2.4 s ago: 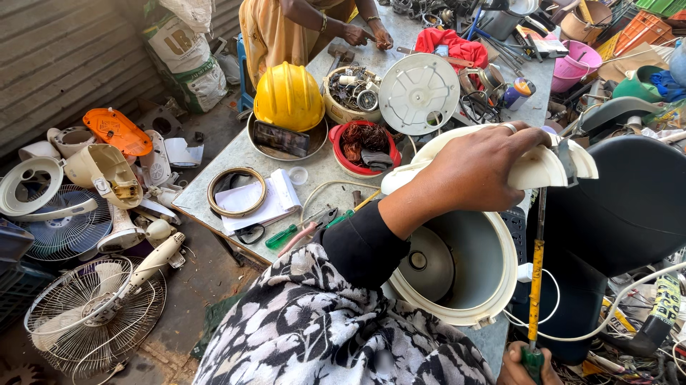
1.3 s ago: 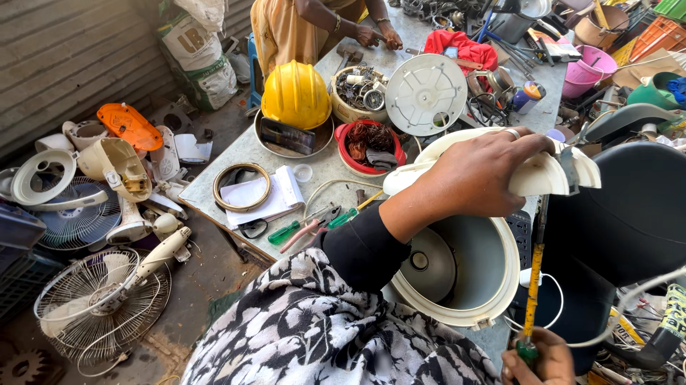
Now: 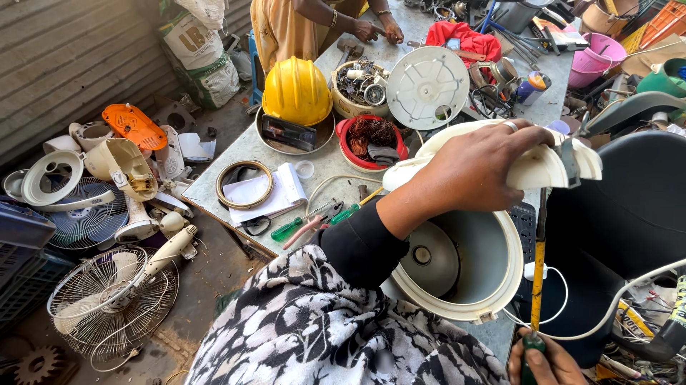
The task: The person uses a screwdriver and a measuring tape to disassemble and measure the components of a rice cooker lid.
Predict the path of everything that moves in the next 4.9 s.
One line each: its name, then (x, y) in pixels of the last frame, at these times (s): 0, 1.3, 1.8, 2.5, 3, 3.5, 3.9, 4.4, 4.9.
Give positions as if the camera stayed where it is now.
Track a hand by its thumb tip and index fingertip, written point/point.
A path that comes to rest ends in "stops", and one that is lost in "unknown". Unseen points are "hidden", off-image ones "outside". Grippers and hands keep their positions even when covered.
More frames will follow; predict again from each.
white rice cooker lid: (491, 160) (491, 161) (494, 162) (492, 163) (492, 164) (494, 165) (493, 166) (493, 168) (503, 151)
left hand: (514, 195)/(549, 139) (516, 199)/(549, 140) (520, 199)/(558, 138) (519, 199)/(556, 136) (516, 203)/(550, 144) (521, 203)/(554, 146) (518, 203)/(551, 147) (517, 204)/(553, 146) (498, 170)/(535, 119)
right hand: (531, 350)/(519, 335) (515, 356)/(529, 334) (538, 356)/(505, 343) (529, 354)/(525, 342) (528, 357)/(530, 338) (539, 353)/(520, 337) (534, 351)/(512, 338) (530, 353)/(533, 338) (523, 343)/(519, 320)

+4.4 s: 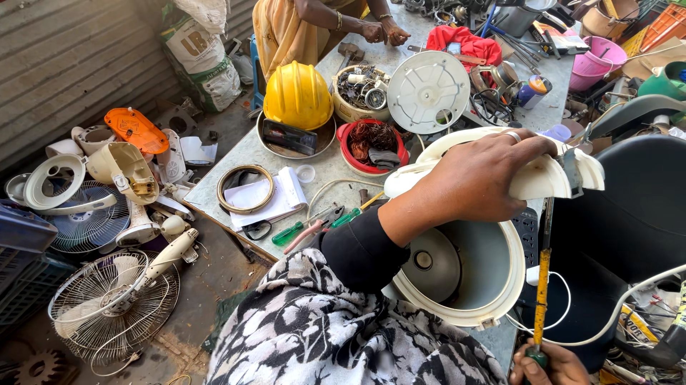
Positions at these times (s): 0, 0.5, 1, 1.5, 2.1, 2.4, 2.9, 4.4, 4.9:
long yellow screwdriver with green handle: (542, 293) (531, 285) (532, 227) (532, 228) (536, 226) (531, 224) (514, 223) (540, 262) (502, 272)
white rice cooker lid: (493, 169) (503, 152) (484, 127) (488, 126) (488, 128) (490, 128) (490, 128) (485, 150) (489, 145)
left hand: (518, 205)/(553, 147) (498, 171)/(535, 120) (476, 113)/(500, 60) (479, 112)/(506, 60) (480, 115)/(507, 62) (481, 117)/(507, 64) (479, 123)/(507, 68) (501, 171)/(531, 120) (514, 159)/(539, 106)
right hand: (534, 355)/(537, 340) (526, 345)/(522, 322) (541, 302)/(532, 264) (531, 307)/(546, 259) (529, 294)/(550, 253) (522, 299)/(542, 255) (497, 292)/(521, 249) (533, 312)/(541, 297) (521, 322)/(494, 299)

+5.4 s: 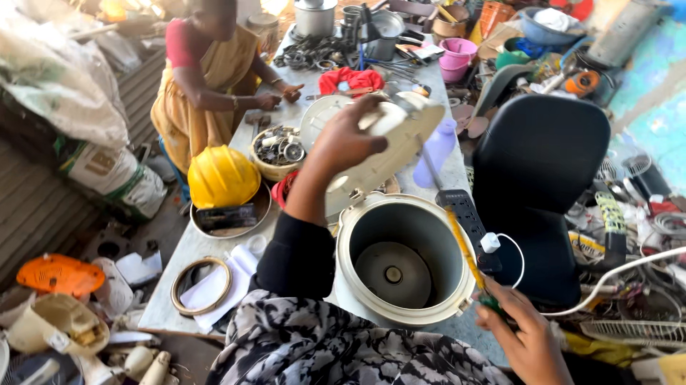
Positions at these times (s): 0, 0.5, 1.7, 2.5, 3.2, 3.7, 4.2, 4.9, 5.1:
long yellow screwdriver with green handle: (463, 246) (445, 218) (457, 200) (468, 193) (470, 193) (478, 206) (502, 218) (494, 221) (489, 233)
white rice cooker lid: (379, 150) (380, 148) (383, 147) (382, 146) (384, 145) (390, 149) (402, 153) stops
left hand: (382, 142)/(378, 96) (375, 140)/(374, 93) (377, 142)/(376, 97) (378, 142)/(376, 96) (379, 143)/(379, 95) (389, 149)/(384, 99) (417, 164)/(416, 118) stops
right hand: (478, 312)/(481, 277) (472, 278)/(478, 250) (483, 254)/(488, 226) (503, 246)/(506, 218) (504, 246)/(507, 217) (518, 266)/(514, 233) (533, 273)/(539, 255) (528, 278)/(524, 267) (530, 280)/(500, 283)

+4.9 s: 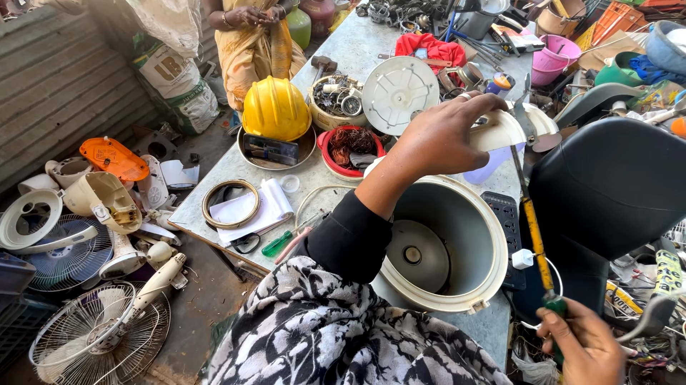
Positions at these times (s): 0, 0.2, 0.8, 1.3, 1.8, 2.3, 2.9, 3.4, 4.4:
long yellow screwdriver with green handle: (538, 246) (528, 256) (529, 255) (532, 252) (537, 251) (547, 237) (535, 239) (536, 240) (530, 252)
right hand: (552, 316)/(552, 303) (556, 319)/(519, 309) (543, 317)/(519, 301) (540, 327)/(536, 313) (550, 326)/(550, 313) (560, 312)/(575, 299) (561, 307)/(561, 285) (576, 304)/(540, 295) (536, 328)/(531, 305)

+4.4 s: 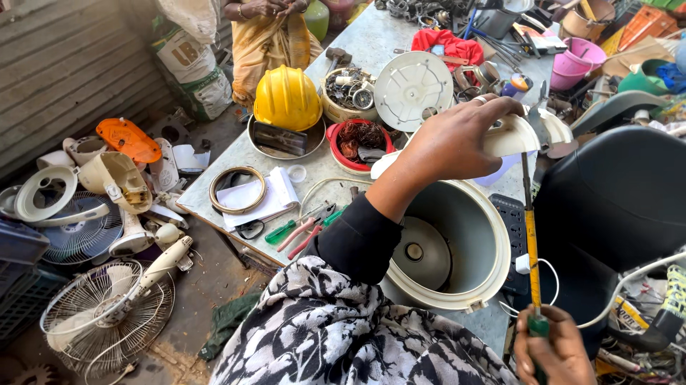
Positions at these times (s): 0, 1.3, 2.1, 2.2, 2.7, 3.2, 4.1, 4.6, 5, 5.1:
long yellow screwdriver with green handle: (533, 257) (517, 268) (519, 271) (517, 270) (524, 270) (468, 269) (424, 252) stops
white rice cooker lid: (476, 142) (470, 148) (469, 148) (470, 148) (470, 146) (471, 130) (472, 117) (471, 147) (470, 152) (470, 153)
left hand: (494, 160)/(519, 108) (491, 168)/(518, 119) (489, 168)/(519, 119) (489, 170)/(519, 118) (489, 166)/(517, 116) (470, 136)/(489, 84) (468, 132)/(484, 77) (492, 177)/(521, 125) (492, 185)/(523, 132) (492, 185)/(522, 134)
right hand: (533, 331)/(530, 309) (518, 337)/(515, 308) (540, 332)/(502, 311) (526, 340)/(507, 312) (544, 333)/(510, 320) (484, 309)/(490, 295) (493, 112)/(507, 101) (521, 146)/(527, 130) (516, 152)/(525, 143) (518, 154)/(523, 144)

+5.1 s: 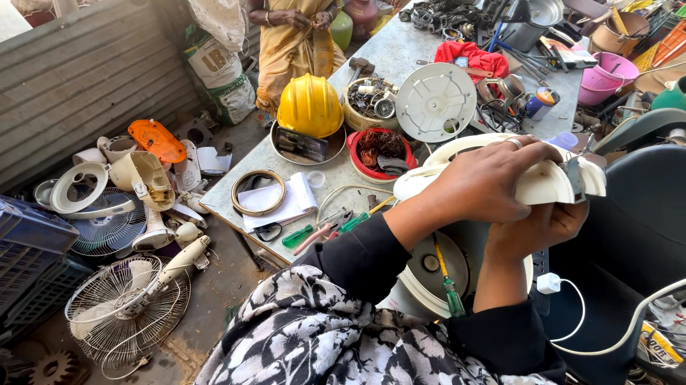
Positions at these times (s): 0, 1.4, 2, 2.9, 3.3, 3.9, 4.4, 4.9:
long yellow screwdriver with green handle: (444, 271) (444, 271) (445, 272) (571, 274) (568, 252) (554, 224) (552, 225) (563, 237)
white rice cooker lid: (498, 172) (498, 175) (500, 172) (478, 134) (483, 139) (486, 137) (485, 140) (489, 146)
left hand: (521, 207)/(555, 156) (521, 213)/(553, 160) (522, 207)/(554, 156) (477, 124)/(494, 78) (478, 135)/(501, 86) (478, 134)/(499, 85) (477, 136)/(498, 86) (479, 146)/(503, 97)
right hand: (550, 176)/(556, 166) (520, 201)/(530, 186) (446, 293)/(440, 289) (567, 352)/(593, 324) (557, 307)/(573, 275) (553, 303)/(567, 270) (556, 305)/(581, 282) (576, 322)/(595, 304)

